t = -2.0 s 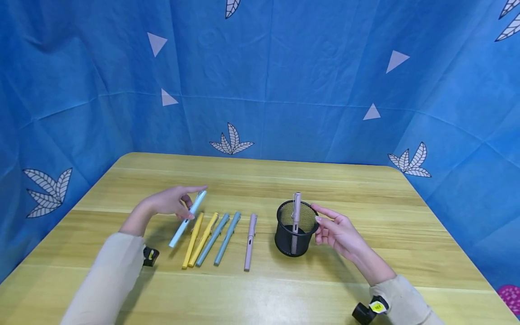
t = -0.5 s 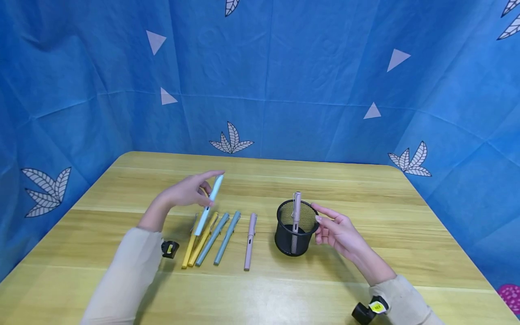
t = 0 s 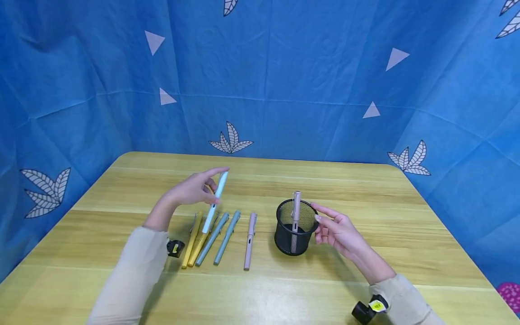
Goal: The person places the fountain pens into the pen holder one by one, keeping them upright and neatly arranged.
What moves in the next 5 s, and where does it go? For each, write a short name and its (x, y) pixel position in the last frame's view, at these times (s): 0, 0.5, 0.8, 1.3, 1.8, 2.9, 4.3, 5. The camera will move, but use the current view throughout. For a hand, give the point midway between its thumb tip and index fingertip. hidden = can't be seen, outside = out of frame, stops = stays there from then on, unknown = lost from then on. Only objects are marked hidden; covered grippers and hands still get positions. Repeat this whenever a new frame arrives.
light blue fountain pen: (215, 202) (227, 197) (233, 195) (243, 191) (252, 188) (272, 185) (286, 201) (286, 205)
left hand: (229, 184) (239, 179) (244, 176) (252, 171) (259, 168) (277, 164) (292, 183) (294, 190)

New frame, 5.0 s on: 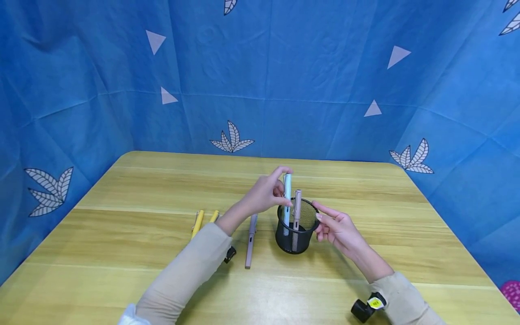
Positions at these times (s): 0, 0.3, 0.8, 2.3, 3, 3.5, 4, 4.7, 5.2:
light blue fountain pen: (287, 204) (288, 207) (286, 210) (291, 219) stops
left hand: (295, 188) (296, 191) (296, 194) (294, 192) (288, 197) (282, 197) (277, 197) (268, 196) (262, 195)

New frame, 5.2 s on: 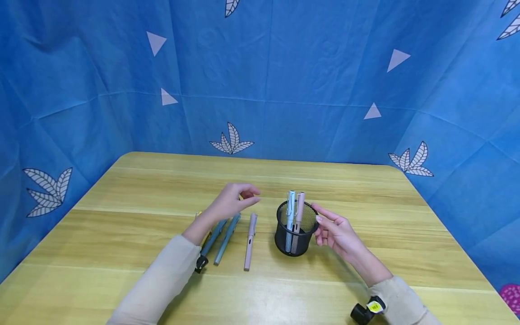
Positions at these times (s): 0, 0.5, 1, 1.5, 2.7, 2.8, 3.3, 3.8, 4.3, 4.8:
yellow fountain pen: (193, 232) (193, 232) (193, 232) (193, 232) (193, 232) (193, 232) (193, 232) (193, 232) (185, 241) (184, 240)
left hand: (262, 197) (256, 198) (246, 198) (236, 200) (215, 205) (215, 206) (211, 210) (208, 219) (208, 221) (207, 223)

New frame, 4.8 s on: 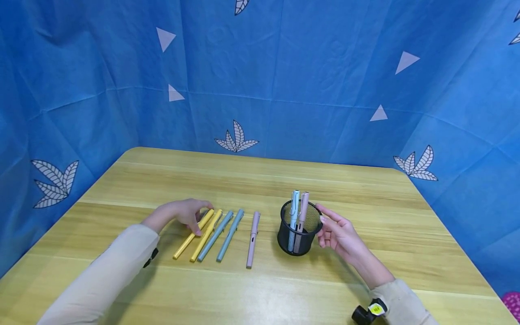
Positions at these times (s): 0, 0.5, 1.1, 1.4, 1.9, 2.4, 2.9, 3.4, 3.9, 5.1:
yellow fountain pen: (193, 234) (192, 235) (190, 231) (190, 230) (192, 224) (196, 215) (204, 209) (217, 204) (228, 199) (244, 191)
left hand: (211, 220) (211, 222) (207, 217) (208, 216) (211, 210) (214, 201) (219, 194) (231, 189) (241, 184) (255, 175)

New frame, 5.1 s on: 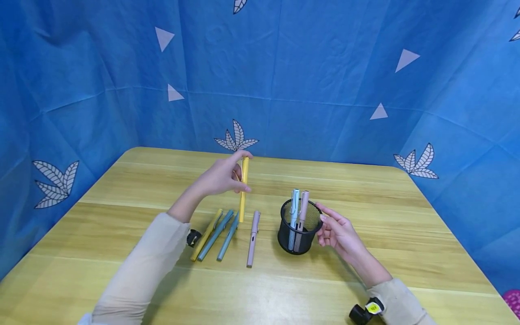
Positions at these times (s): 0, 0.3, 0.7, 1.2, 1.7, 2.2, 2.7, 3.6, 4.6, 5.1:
yellow fountain pen: (244, 190) (250, 189) (260, 188) (272, 185) (280, 185) (285, 192) (286, 198) (287, 206) (287, 211) (288, 216)
left hand: (255, 174) (260, 173) (269, 171) (279, 168) (286, 168) (293, 176) (294, 181) (296, 189) (295, 191) (296, 195)

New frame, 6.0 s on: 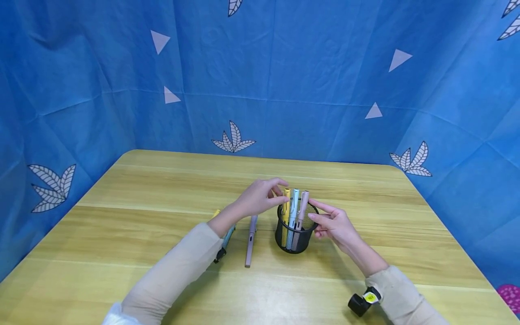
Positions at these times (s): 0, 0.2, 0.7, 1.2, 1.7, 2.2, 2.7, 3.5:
left hand: (290, 192) (288, 190) (281, 189) (276, 189) (268, 190) (258, 191) (250, 192) (238, 201)

